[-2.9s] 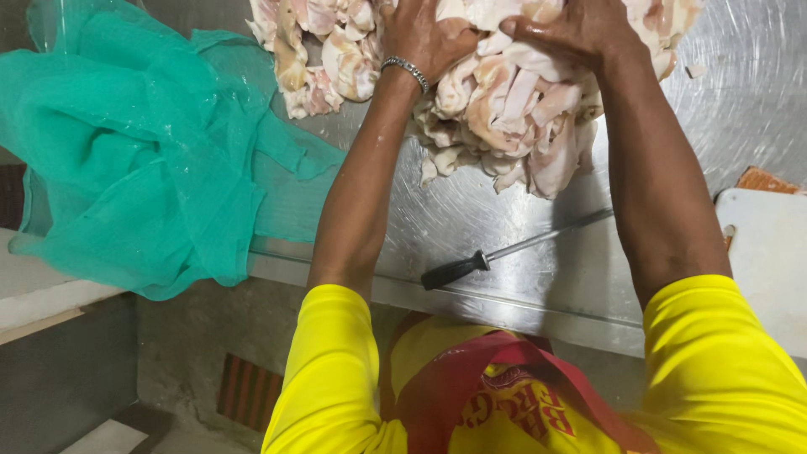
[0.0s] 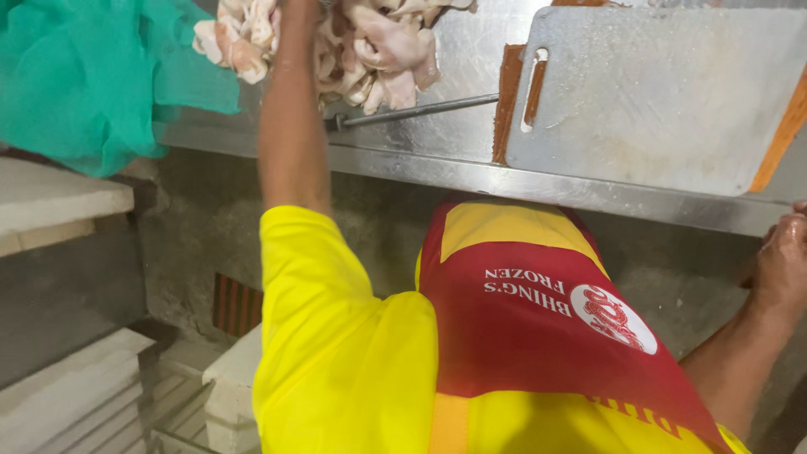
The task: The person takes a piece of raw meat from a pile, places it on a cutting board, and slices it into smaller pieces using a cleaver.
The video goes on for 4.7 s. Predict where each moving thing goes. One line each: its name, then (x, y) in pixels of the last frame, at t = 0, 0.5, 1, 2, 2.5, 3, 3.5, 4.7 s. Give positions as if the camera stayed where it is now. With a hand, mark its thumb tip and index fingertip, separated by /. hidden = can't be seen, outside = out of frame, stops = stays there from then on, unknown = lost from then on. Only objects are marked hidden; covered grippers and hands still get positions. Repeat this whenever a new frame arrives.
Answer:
large knife with wooden handle: hidden (788, 149) (711, 103) (771, 72) (742, 70) (786, 95) (656, 95) (617, 43)
white plastic cutting board: (658, 98) (658, 98) (658, 98) (605, 102) (586, 94) (594, 71) stops
handful of raw meat: hidden hidden hidden (592, 56) (592, 56) (605, 53) (616, 50) (598, 43)
right hand: (786, 231)/(781, 219) (725, 184)/(757, 178) (678, 122)/(705, 110) (729, 88)/(762, 79) (708, 89)/(737, 77) (740, 125)/(766, 120) (665, 168)/(691, 150) (613, 75)/(635, 53)

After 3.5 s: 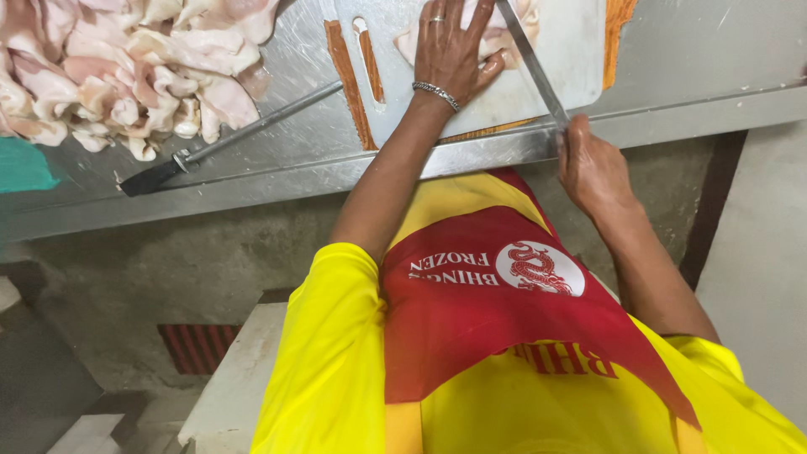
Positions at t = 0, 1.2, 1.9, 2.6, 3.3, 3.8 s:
large knife with wooden handle: (535, 69) (484, 25) (479, 19) (483, 19) (457, 31) (476, 48)
handful of raw meat: (485, 32) (466, 31) (470, 21) (456, 35) (473, 23) (477, 26)
left hand: (498, 55)/outside (475, 63)/(450, 3) (472, 55)/(457, 3) (451, 71)/(405, 33) (451, 55)/(421, 10) (446, 49)/(421, 8)
right hand: (562, 139)/(580, 118) (490, 59)/(504, 33) (492, 78)/(506, 49) (494, 59)/(503, 39) (493, 92)/(497, 60) (507, 110)/(517, 72)

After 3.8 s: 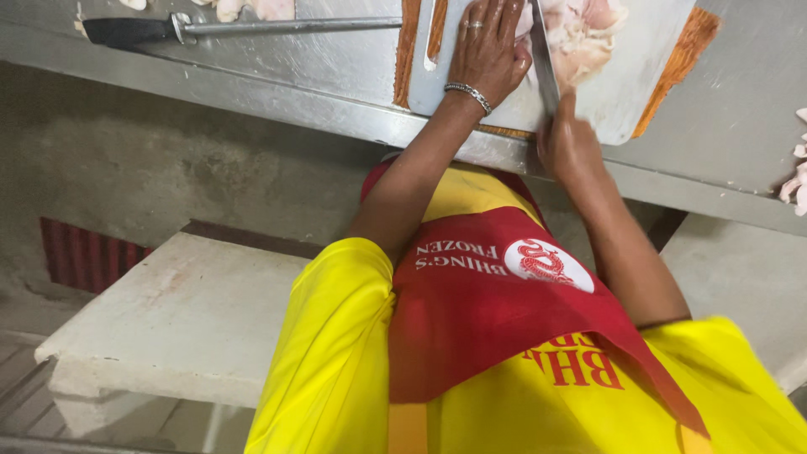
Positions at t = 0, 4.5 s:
large knife with wooden handle: (543, 57) (610, 54)
left hand: (519, 44)/outside outside
right hand: (546, 128)/(571, 96) (595, 74)/(587, 105)

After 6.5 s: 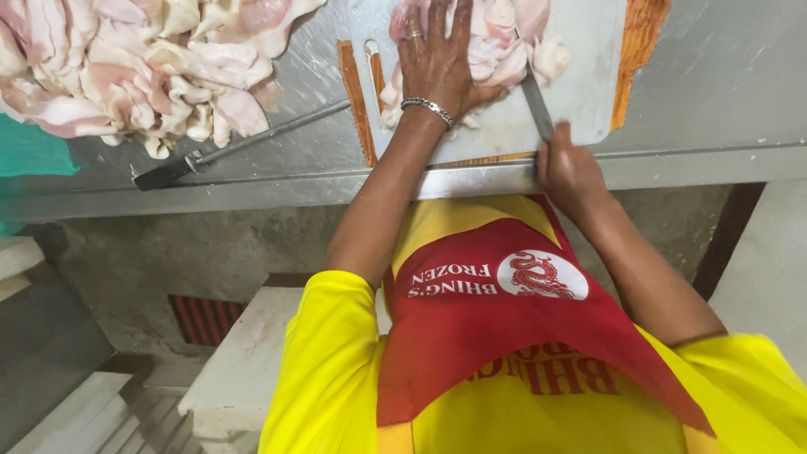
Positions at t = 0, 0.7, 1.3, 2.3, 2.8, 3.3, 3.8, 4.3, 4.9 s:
large knife with wooden handle: (535, 98) (530, 90) (514, 97) (505, 27) (525, 67) (527, 71) (488, 42) (504, 59) (518, 76)
left hand: (500, 98)/outside (487, 96)/(445, 3) (487, 91)/(448, 4) (493, 100)/(434, 25) (482, 91)/(439, 24) (487, 85)/(439, 20) (485, 84)/(420, 29) (481, 90)/(424, 30) (481, 85)/(416, 35)
right hand: (540, 146)/(559, 130) (566, 190)/(584, 175) (525, 161)/(542, 138) (513, 60)/(524, 35) (575, 137)/(589, 122) (552, 115)/(568, 104) (517, 85)/(526, 60) (559, 112)/(565, 90) (566, 131)/(581, 120)

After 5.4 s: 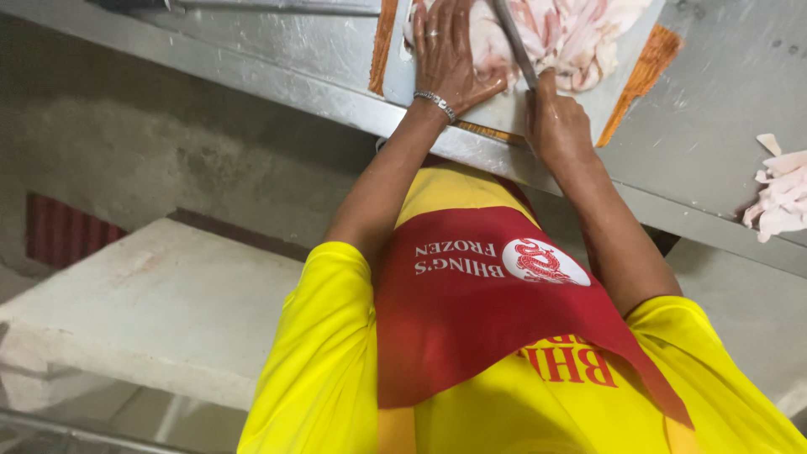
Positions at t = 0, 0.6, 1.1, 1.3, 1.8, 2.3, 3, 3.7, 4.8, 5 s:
large knife with wooden handle: (514, 40) (519, 35) (527, 66) (520, 43) (548, 27) (522, 74) (519, 80) (494, 39) (498, 55) (494, 47)
handful of raw meat: (530, 40) (531, 38) (534, 39) (534, 39) (540, 32) (535, 37) (534, 40) (535, 38) (546, 37) (553, 48)
left hand: (504, 72)/outside (503, 68)/outside (509, 72)/outside (512, 69)/outside (500, 67)/(465, 4) (506, 65)/outside (501, 66)/(478, 0) (473, 54)/(446, 2) (474, 49)/(460, 1) (475, 49)/(460, 7)
right hand: (526, 100)/(547, 67) (535, 86)/(551, 53) (540, 104)/(546, 103) (531, 90)/(541, 71) (548, 67)/(563, 56) (559, 164)/(572, 153) (535, 137)/(550, 115) (496, 95)/(514, 59) (517, 156)/(533, 134) (511, 129)/(535, 100)

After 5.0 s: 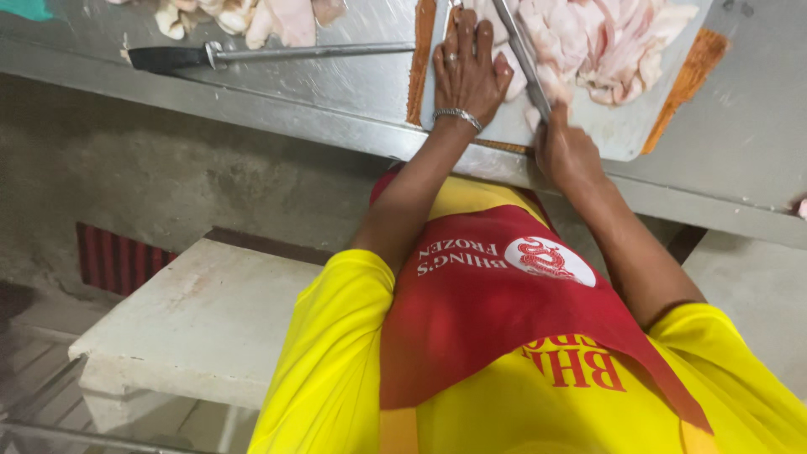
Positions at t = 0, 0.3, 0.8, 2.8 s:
large knife with wooden handle: (521, 53) (530, 59) (495, 53) (614, 142)
handful of raw meat: (583, 50) (575, 58) (553, 54) hidden
left hand: (502, 57)/(486, 18) (495, 50)/(478, 15) (474, 79)/(451, 40) unknown
right hand: (542, 132)/(565, 102) (546, 116)/(557, 93) (519, 109)/(526, 70) (593, 212)/(602, 216)

